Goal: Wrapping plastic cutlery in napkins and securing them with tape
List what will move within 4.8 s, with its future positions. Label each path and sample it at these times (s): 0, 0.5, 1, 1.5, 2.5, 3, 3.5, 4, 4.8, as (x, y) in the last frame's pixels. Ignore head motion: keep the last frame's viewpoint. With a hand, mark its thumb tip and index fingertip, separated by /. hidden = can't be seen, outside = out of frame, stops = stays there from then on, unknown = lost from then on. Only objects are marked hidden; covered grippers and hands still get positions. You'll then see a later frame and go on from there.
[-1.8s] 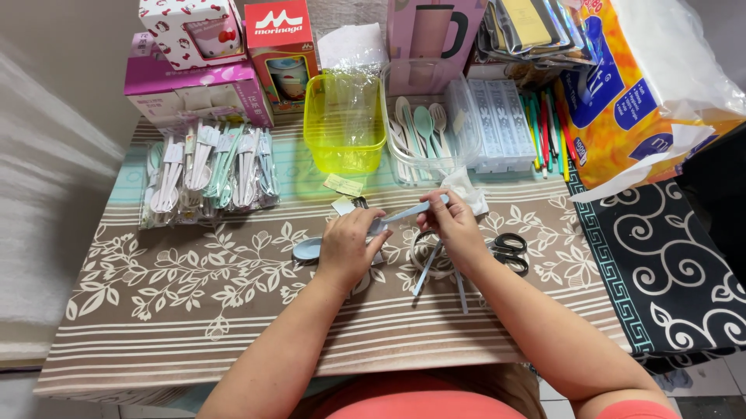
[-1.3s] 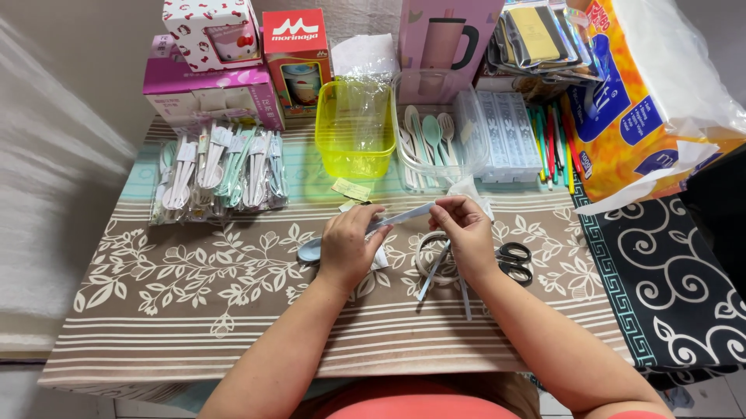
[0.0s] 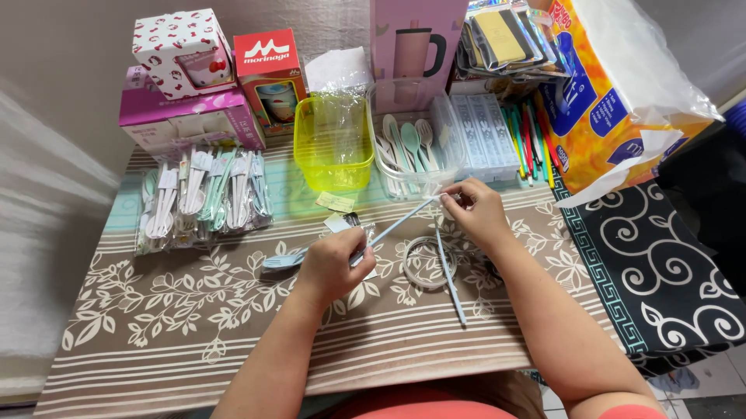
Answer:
blue cutlery set in clear plastic sleeve: (301, 257) (301, 257) (301, 257) (301, 257) (301, 257) (301, 257) (301, 257) (301, 257) (310, 243)
light blue chopstick: (396, 226) (398, 240) (364, 233) (375, 245) (364, 247) (393, 228) (350, 229) (393, 206) (410, 205)
crumpled white tissue: (448, 196) (418, 219) (385, 260) (405, 221) (393, 234) (387, 245) (384, 251) (438, 199) (424, 212)
left hand: (372, 249)/(360, 253) (394, 251)/(391, 248) (380, 235)/(378, 229) (390, 243)/(392, 230) (376, 245)/(376, 241) (375, 241)/(375, 222) (345, 224)/(344, 219) (358, 222)/(358, 217) (335, 221)/(323, 218)
right hand: (442, 197)/(442, 193) (423, 212)/(421, 204) (387, 254)/(386, 253) (418, 214)/(409, 213) (399, 223)/(390, 222) (392, 239)/(388, 236) (387, 252)/(382, 245) (441, 192)/(436, 190) (450, 184)/(450, 180)

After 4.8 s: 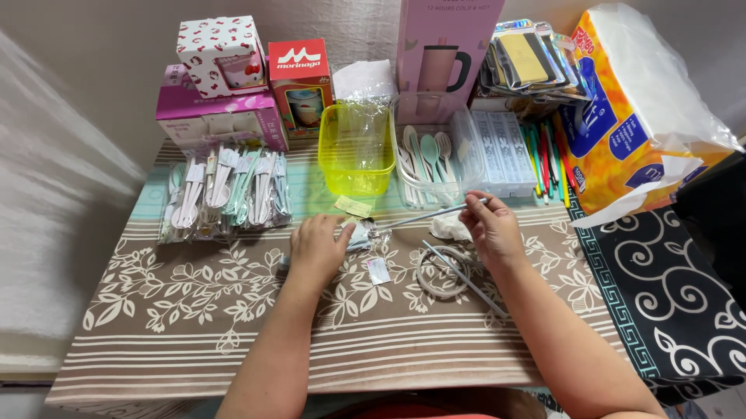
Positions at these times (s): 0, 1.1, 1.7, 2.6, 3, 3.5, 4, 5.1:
blue cutlery set in clear plastic sleeve: (338, 243) (375, 258) (369, 263) (368, 261) (379, 252) (382, 253) (350, 242) (346, 243)
light blue chopstick: (429, 215) (420, 235) (409, 242) (395, 245) hidden hidden hidden hidden
light blue chopstick: (464, 278) (464, 278) (464, 278) (464, 278) (463, 278) (463, 279) (462, 279) (419, 196)
crumpled white tissue: (450, 227) (450, 227) (450, 227) (450, 227) (450, 227) (450, 227) (450, 227) (492, 184)
left hand: (355, 226)/(342, 223) (381, 248)/(386, 244) (384, 250)/(392, 244) (383, 250)/(387, 240) (383, 256)/(382, 242) (383, 258)/(382, 243) (349, 248)/(348, 234) (390, 233)/(391, 228)
right hand: (470, 197)/(470, 194) (449, 211)/(447, 210) (450, 209)/(444, 205) (425, 225)/(429, 217) (423, 227)/(425, 217) (419, 234)/(419, 217) (442, 256)/(451, 256) (497, 189)/(504, 178)

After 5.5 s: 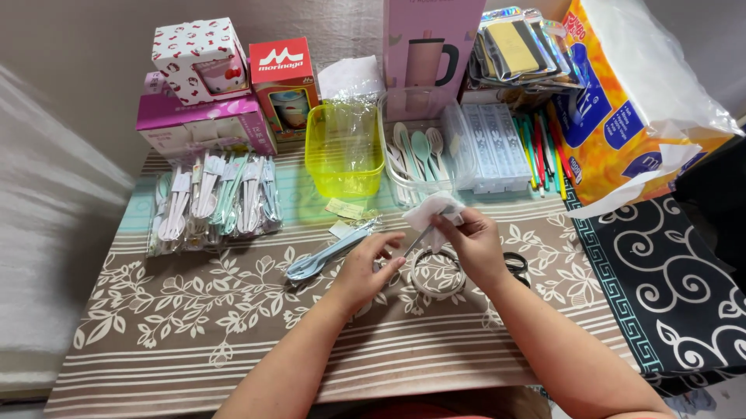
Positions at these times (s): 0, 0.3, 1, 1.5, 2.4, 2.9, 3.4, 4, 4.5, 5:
blue cutlery set in clear plastic sleeve: (330, 253) (330, 253) (330, 253) (330, 253) (330, 253) (330, 253) (330, 253) (338, 241) (381, 260) (387, 254)
light blue chopstick: (420, 237) (407, 240) (397, 243) (423, 312) (403, 236) (361, 238) (357, 228) (422, 224) (497, 189) (479, 200)
crumpled white tissue: (431, 216) (399, 245) (406, 221) (430, 210) (408, 235) (387, 255) (420, 223) stops
left hand: (405, 259)/(405, 237) (388, 246)/(375, 214) (399, 259)/(394, 257) (420, 281)/(401, 274) (401, 251)/(394, 233) (355, 236)/(347, 226) (351, 224)/(339, 223) (346, 245)/(332, 238) (391, 264)/(392, 242) (399, 271)/(397, 247)
right hand: (433, 219)/(436, 218) (394, 246)/(400, 250) (424, 214)/(416, 221) (430, 217)/(430, 219) (415, 238)/(414, 236) (392, 262)/(408, 263) (426, 229)/(444, 202) (416, 229)/(412, 222) (515, 183)/(524, 168) (499, 188)/(494, 179)

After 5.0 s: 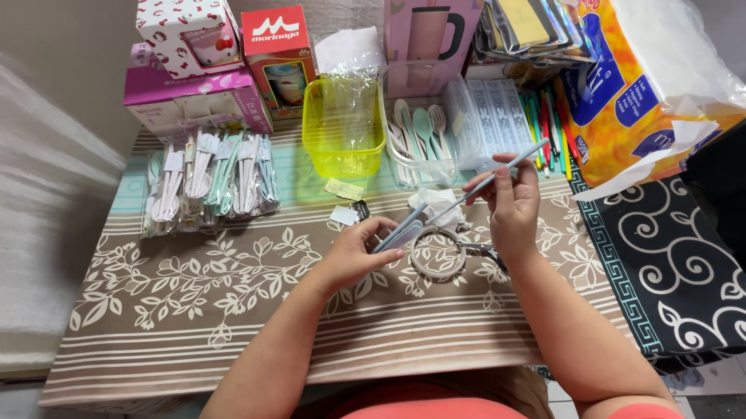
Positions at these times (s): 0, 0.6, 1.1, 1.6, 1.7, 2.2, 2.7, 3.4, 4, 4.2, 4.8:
blue cutlery set in clear plastic sleeve: (392, 239) (390, 245) (387, 244) (380, 236) (380, 237) (380, 234) (375, 241) (364, 259) (356, 257) stops
light blue chopstick: (486, 182) (468, 189) (437, 205) (412, 214) (405, 220) (395, 230) hidden hidden hidden hidden hidden
left hand: (402, 255)/(399, 229) (401, 252)/(402, 236) (403, 248)/(402, 227) (389, 231)/(392, 219) (389, 231)/(392, 216) (386, 232)/(389, 216) (383, 242)/(387, 228) (344, 229)/(344, 210) (324, 213)/(337, 201) (330, 197)/(343, 189) (342, 202)/(338, 184)
right hand: (507, 169)/(501, 159) (486, 174)/(484, 157) (458, 187)/(472, 157) (447, 190)/(446, 178) (440, 195)/(437, 187) (422, 215)/(427, 206) (422, 220)/(420, 207) (420, 238)/(413, 226) (417, 227)/(412, 210) stops

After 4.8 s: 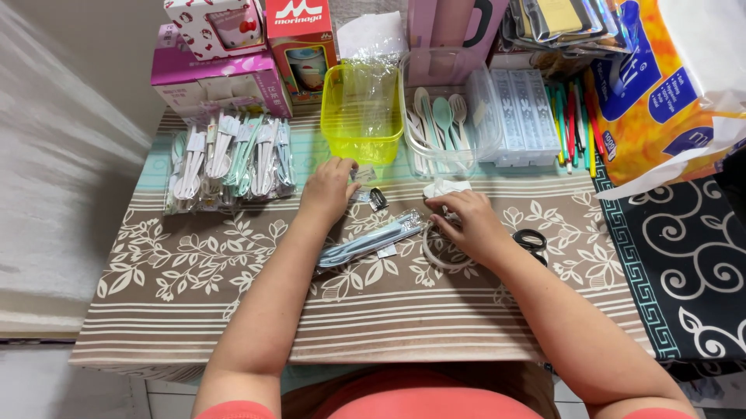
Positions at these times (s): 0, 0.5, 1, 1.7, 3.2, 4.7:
blue cutlery set in clear plastic sleeve: (368, 242) (368, 242) (388, 234) (377, 232) (394, 220) (385, 219)
small paper label: (362, 173) (427, 206) (452, 191) (453, 191) (450, 196) (408, 212)
left hand: (357, 187)/(354, 169) (407, 215)/(405, 187) (390, 237)/(379, 231) (391, 225)/(392, 204) (394, 238)/(396, 210) (397, 234)/(397, 208)
right hand: (431, 217)/(428, 203) (432, 204)/(429, 205) (461, 190)/(455, 180) (459, 194)/(459, 166) (460, 191)/(464, 162) (431, 211)/(430, 184)

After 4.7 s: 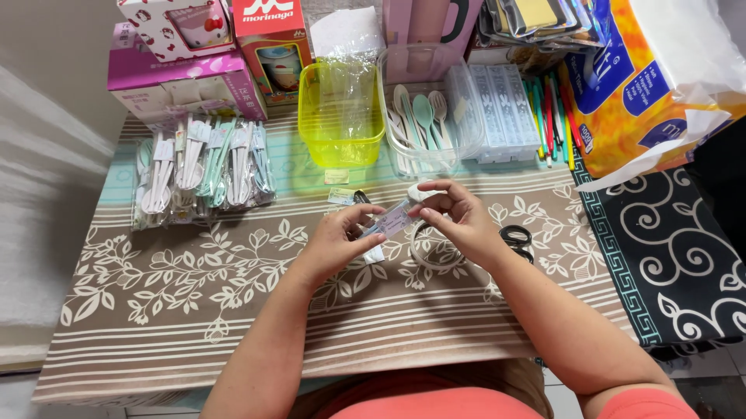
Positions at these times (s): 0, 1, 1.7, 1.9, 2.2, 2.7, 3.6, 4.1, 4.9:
blue cutlery set in clear plastic sleeve: (375, 229) (348, 236) (325, 251) stops
roll of white tape: (436, 247) (430, 243) (411, 234) (409, 238) (416, 232) (409, 238) (408, 244) (408, 239) (403, 215)
small paper label: (396, 218) (363, 229) hidden hidden hidden hidden hidden hidden hidden
left hand: (386, 239)/(384, 211) (355, 239)/(354, 218) (388, 227)/(394, 211) (395, 234)/(404, 219) (395, 232)/(401, 216) (405, 241)/(409, 225) (407, 246)/(412, 232) (409, 243)/(412, 228) (400, 228)/(400, 215)
right hand: (419, 214)/(416, 186) (421, 268)/(427, 262) (442, 246)/(423, 257) (436, 246)/(419, 255) (446, 233)/(428, 241) (437, 239)/(421, 249) (428, 248)/(415, 258) (418, 233)/(414, 249) (418, 222)/(407, 234)

